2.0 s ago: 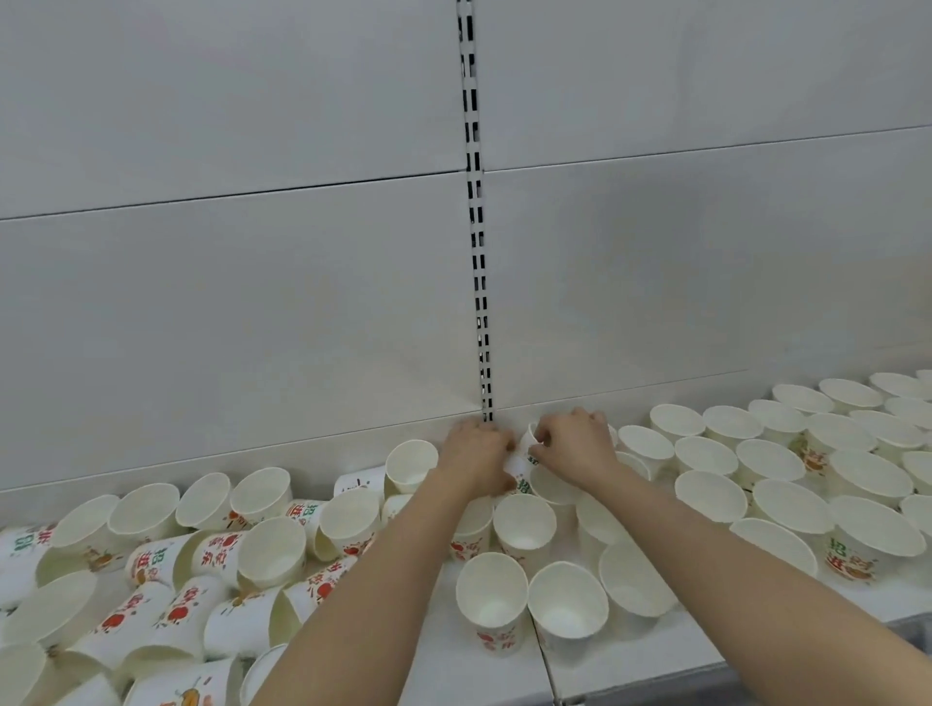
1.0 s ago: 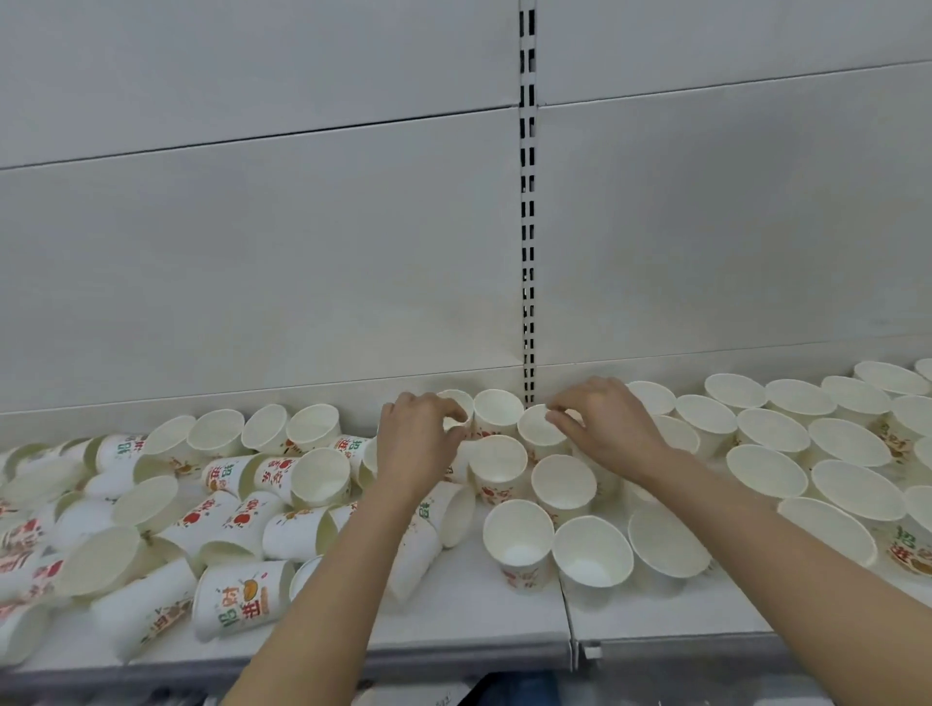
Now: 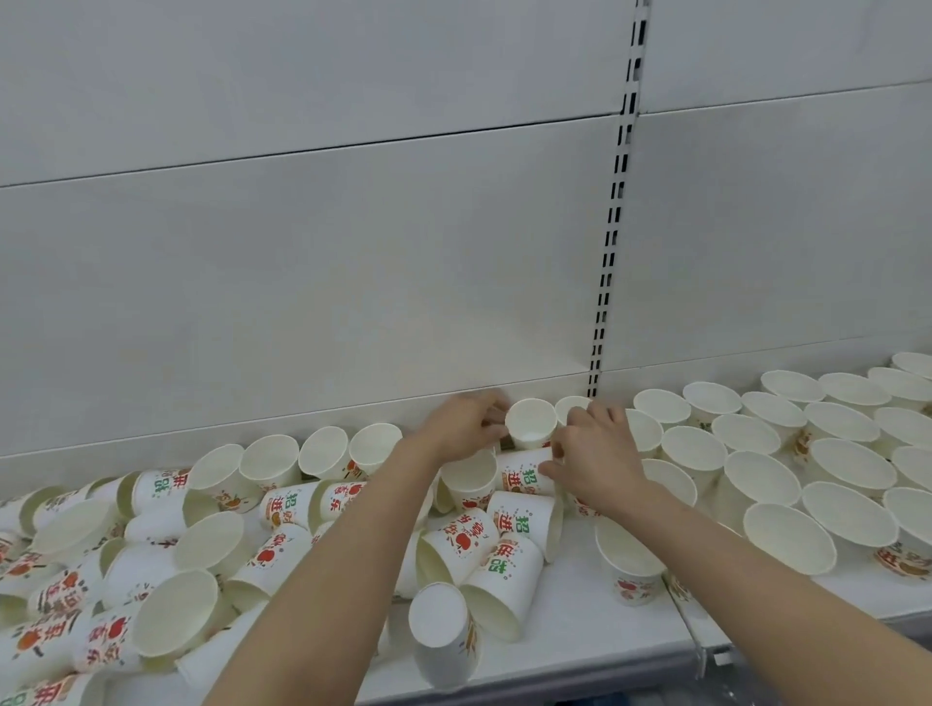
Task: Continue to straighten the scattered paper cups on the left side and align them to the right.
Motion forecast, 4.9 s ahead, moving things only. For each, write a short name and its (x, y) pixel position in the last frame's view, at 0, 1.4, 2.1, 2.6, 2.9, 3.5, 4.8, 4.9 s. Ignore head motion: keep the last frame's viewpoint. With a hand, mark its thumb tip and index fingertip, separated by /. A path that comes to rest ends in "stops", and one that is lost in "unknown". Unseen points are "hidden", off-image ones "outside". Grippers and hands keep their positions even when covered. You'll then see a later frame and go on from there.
printed paper cup: (527, 472) (528, 468) (556, 456) stops
printed paper cup: (524, 520) (524, 520) (528, 516) (540, 482) (534, 495) (556, 508) stops
printed paper cup: (504, 582) (504, 582) (517, 588) (520, 580) (523, 572) (531, 573) (572, 580) (572, 580)
printed paper cup: (441, 633) (441, 633) (441, 633) (435, 628) (431, 624) (423, 617) outside outside
left hand: (507, 435)/(510, 419) (489, 466)/(482, 453) (505, 595)/(526, 551) (503, 536)/(528, 521) (505, 533)/(502, 515) (443, 641)/(439, 555) (463, 555)/(458, 574) (465, 559)/(466, 573)
right hand: (539, 453)/(556, 443) (539, 447)/(549, 446) (566, 532)/(525, 498) (562, 461)/(548, 449) (565, 476)/(553, 467) (542, 606)/(534, 595) outside outside

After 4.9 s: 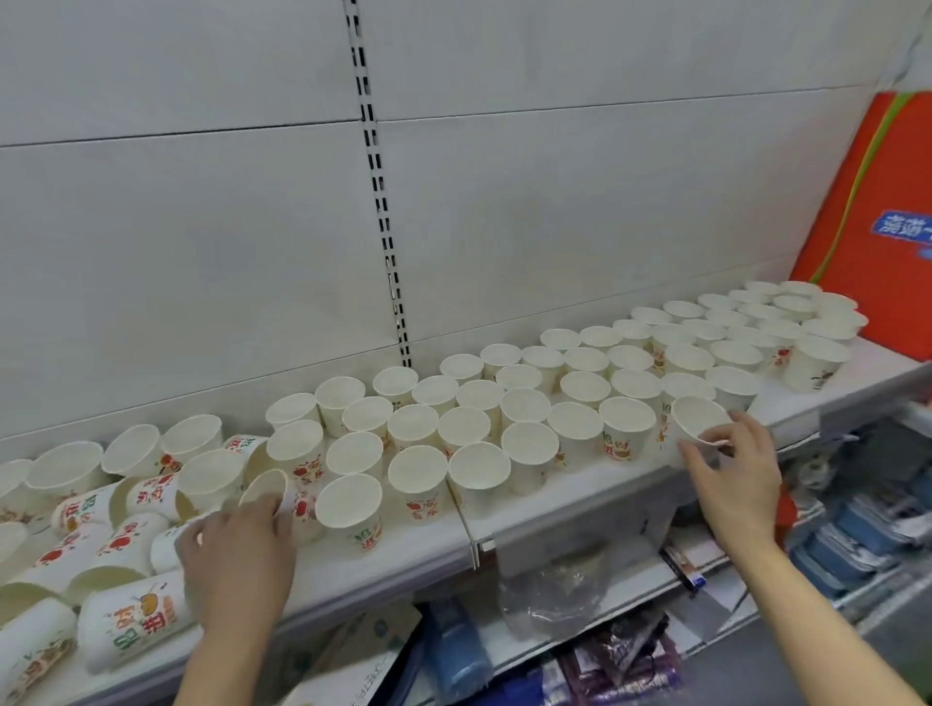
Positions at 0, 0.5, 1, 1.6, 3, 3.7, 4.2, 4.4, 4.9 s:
printed paper cup: (696, 426) (669, 414) hidden hidden hidden hidden hidden hidden hidden
printed paper cup: (280, 502) (304, 491) stops
printed paper cup: (245, 450) (245, 450) (245, 450) (259, 432) (232, 425) stops
printed paper cup: (134, 619) (134, 619) (134, 619) (134, 619) (147, 573) (220, 550) (207, 540) (210, 519) hidden
printed paper cup: (198, 542) (198, 542) (198, 542) (198, 542) (198, 542) (198, 542) (184, 561) (170, 573) (187, 553)
left hand: (273, 512)/(276, 524) (347, 514)/(313, 474) (206, 484)/(211, 459) (221, 412)/(237, 409) (146, 585)/(132, 533) (201, 484)/(223, 465) (144, 555)/(167, 516) (127, 531)/(147, 519) (147, 512)/(146, 535)
right hand: (682, 445)/(698, 444) (669, 428)/(689, 402) (452, 440)/(449, 420) (238, 479)/(281, 456) (197, 516)/(206, 498) (219, 569)/(241, 561) (182, 536)/(203, 505) (157, 516)/(177, 500) (158, 574)/(184, 568)

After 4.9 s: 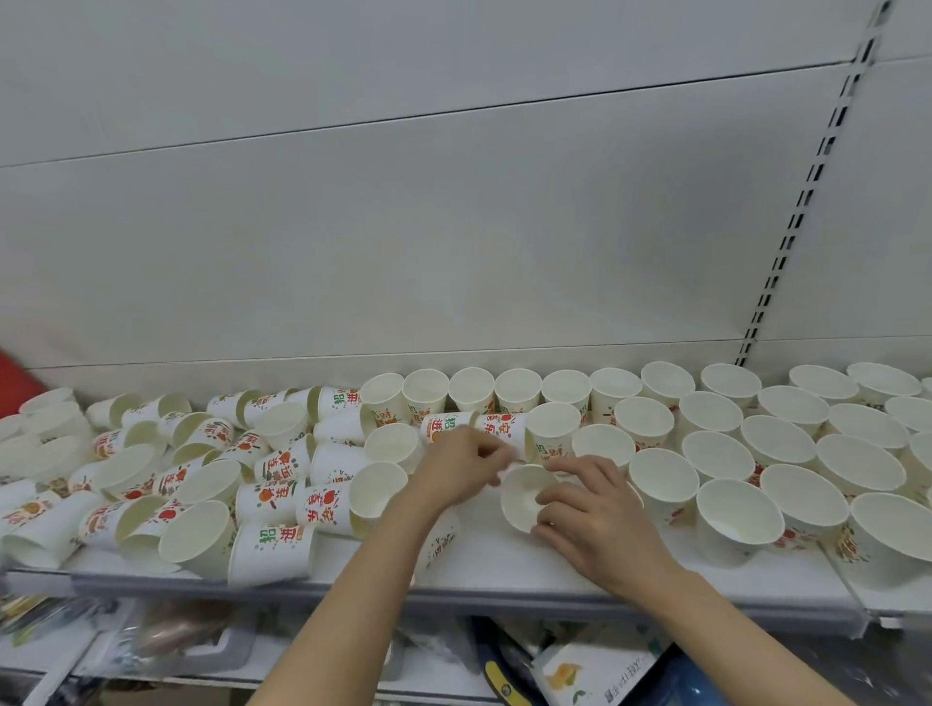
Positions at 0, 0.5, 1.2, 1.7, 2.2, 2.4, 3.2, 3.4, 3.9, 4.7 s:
printed paper cup: (527, 496) (531, 482) (547, 477) (503, 441) hidden hidden hidden (510, 443) stops
printed paper cup: (501, 431) (504, 426) (511, 436) (445, 434) (444, 432) (444, 427) (458, 421) stops
printed paper cup: (446, 426) (446, 426) (446, 426) (397, 442) (396, 428) stops
printed paper cup: hidden hidden hidden (426, 473) (426, 473) (426, 473) (426, 473) (446, 483) (429, 475) (455, 472)
printed paper cup: hidden hidden hidden (382, 496) (382, 496) (382, 496) (382, 496) (382, 492) (375, 475) (375, 475)
printed paper cup: hidden hidden hidden (417, 542) (417, 542) (417, 542) (417, 542) (417, 542) (417, 542) (466, 532)
left hand: (513, 452)/(509, 472) (511, 454)/(510, 427) (532, 454)/(505, 389) (409, 442)/(401, 417) (393, 440)/(393, 438) (394, 435)/(399, 431) (389, 443)/(395, 431) (389, 515)/(390, 494) (389, 525)/(392, 503) (462, 538)/(469, 498)
right hand: (533, 514)/(549, 516) (546, 511)/(550, 508) (563, 514)/(569, 492) (483, 484)/(488, 459) (452, 418)/(478, 421) (451, 410)/(476, 412) (453, 439)/(456, 433) (464, 482)/(463, 465) (461, 437)/(465, 452) (446, 556)/(465, 483)

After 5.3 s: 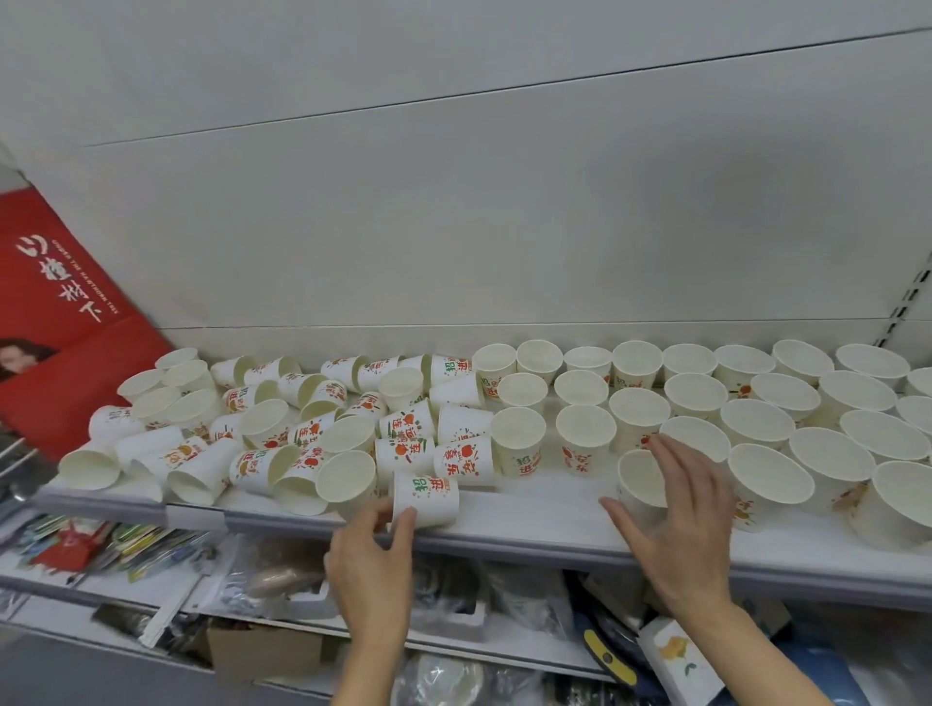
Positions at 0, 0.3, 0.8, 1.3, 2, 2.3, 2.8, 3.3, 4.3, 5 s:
printed paper cup: (425, 499) (411, 490) (408, 488) (416, 484) (497, 485) (545, 480) (561, 478) (552, 484) stops
printed paper cup: (465, 460) (465, 460) (465, 456) (482, 459) (562, 487) (770, 532) (733, 503) (721, 504) stops
printed paper cup: (347, 482) (347, 482) (347, 482) (347, 482) (347, 482) (347, 482) (347, 482) (347, 482) (424, 495) (469, 479)
printed paper cup: hidden hidden hidden hidden (405, 462) (405, 462) (405, 462) (405, 462) (438, 455) (406, 474)
left hand: (407, 507)/(392, 500) (414, 524)/(408, 510) (408, 518)/(403, 507) (414, 514)/(409, 502) (492, 505)/(489, 500) (568, 509)/(564, 458) (609, 522)/(567, 435) (402, 507)/(331, 464) (388, 517)/(389, 447) (380, 463)/(391, 444)
right hand: (607, 491)/(655, 442) (508, 487)/(515, 480) (475, 467)/(497, 463) (491, 463)/(529, 457) (567, 505)/(578, 510) (739, 549)/(755, 557) (715, 533)/(741, 475) (675, 538)/(720, 488) (395, 505)/(421, 512) (464, 494)/(470, 483)

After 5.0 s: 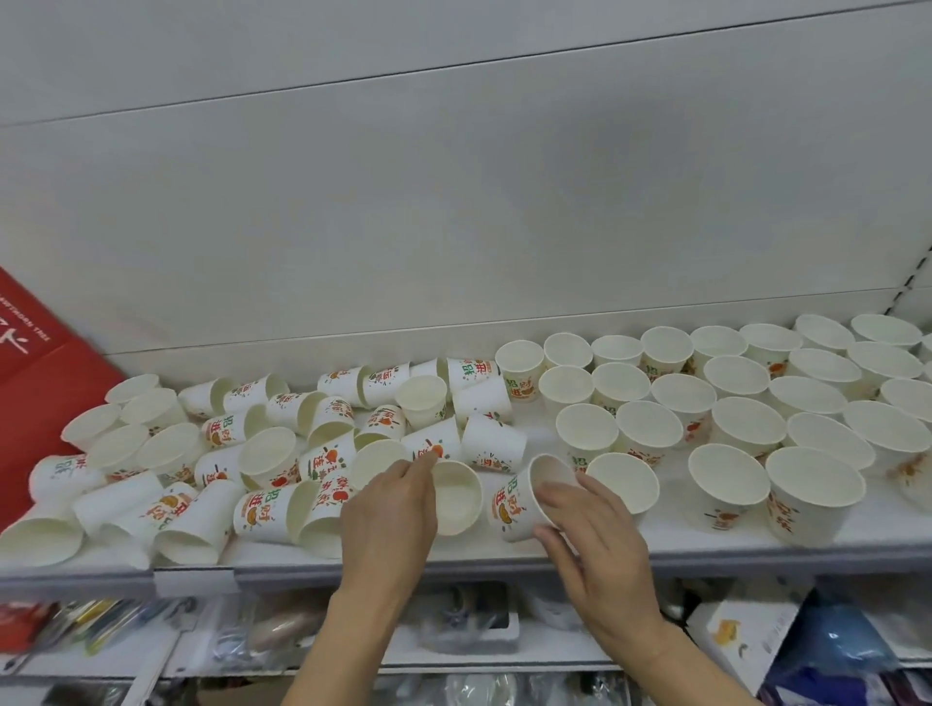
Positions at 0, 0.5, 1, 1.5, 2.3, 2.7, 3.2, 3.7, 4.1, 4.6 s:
printed paper cup: (494, 444) (494, 444) (497, 439) (509, 435) (515, 446) (515, 446) (515, 446) hidden hidden hidden
printed paper cup: (482, 402) (482, 402) (482, 402) (482, 402) (476, 404) (502, 390) (488, 392) hidden hidden hidden
printed paper cup: (472, 373) (472, 373) (472, 373) (472, 373) (473, 371) (470, 369) (451, 369) hidden hidden hidden
printed paper cup: hidden hidden hidden (416, 366) hidden hidden (413, 372) (395, 382) (384, 361) (401, 345)
left hand: (422, 488)/(432, 465) (421, 421)/(423, 407) (444, 441)/(454, 424) (440, 453)/(426, 443) (458, 356)/(435, 354) (454, 373)/(463, 379) (385, 369)/(420, 361) (406, 399)/(413, 354) (399, 383)/(393, 334) (386, 380)/(367, 331)
right hand: (541, 516)/(541, 502) (513, 466)/(518, 438) (489, 450)/(473, 419) (508, 450)/(517, 441) (489, 392)/(503, 388) (512, 412)/(506, 401) (480, 382)/(479, 381) (437, 359)/(432, 361) (390, 364)/(386, 367) (427, 357)/(423, 350)

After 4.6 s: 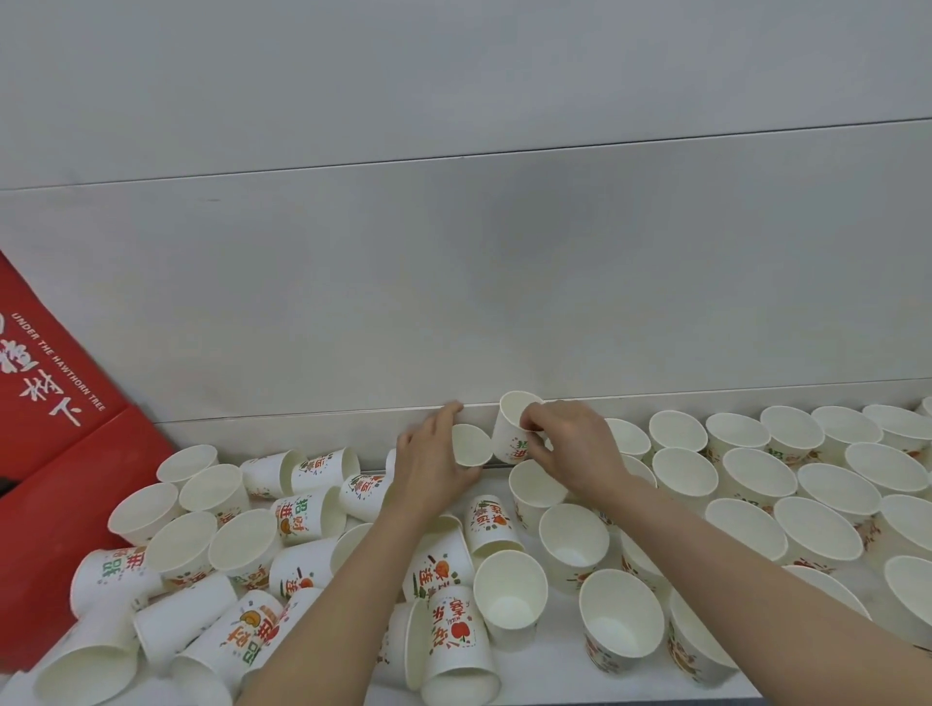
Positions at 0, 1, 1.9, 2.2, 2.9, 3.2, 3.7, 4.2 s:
printed paper cup: (515, 425) (451, 461) (474, 452) stops
printed paper cup: (467, 447) (415, 461) (413, 450) (387, 449) stops
printed paper cup: (492, 525) (492, 525) (492, 525) (491, 532) (497, 527) (489, 501) (480, 501) (480, 501)
printed paper cup: hidden (423, 515) (423, 515) (428, 523) (426, 495) (423, 481) stops
printed paper cup: (440, 558) (440, 558) (440, 558) (440, 558) (440, 558) (443, 563) (453, 563) (437, 537)
printed paper cup: (510, 595) (510, 595) (510, 595) (510, 595) (510, 595) (510, 595) (505, 595) (523, 558)
left hand: (486, 460)/(461, 404) (424, 448)/(411, 442) (391, 440)/(377, 463) (454, 522)/(442, 497) (410, 462)/(407, 455) (457, 542)/(477, 511) (460, 560)/(476, 543) (436, 555)/(436, 525)
right hand: (539, 437)/(538, 430) (456, 468)/(449, 444) (472, 459)/(469, 445) (497, 521)/(487, 511) (500, 493)/(492, 495) (512, 467)/(497, 467) (495, 635)/(497, 602) (517, 589)/(519, 575)

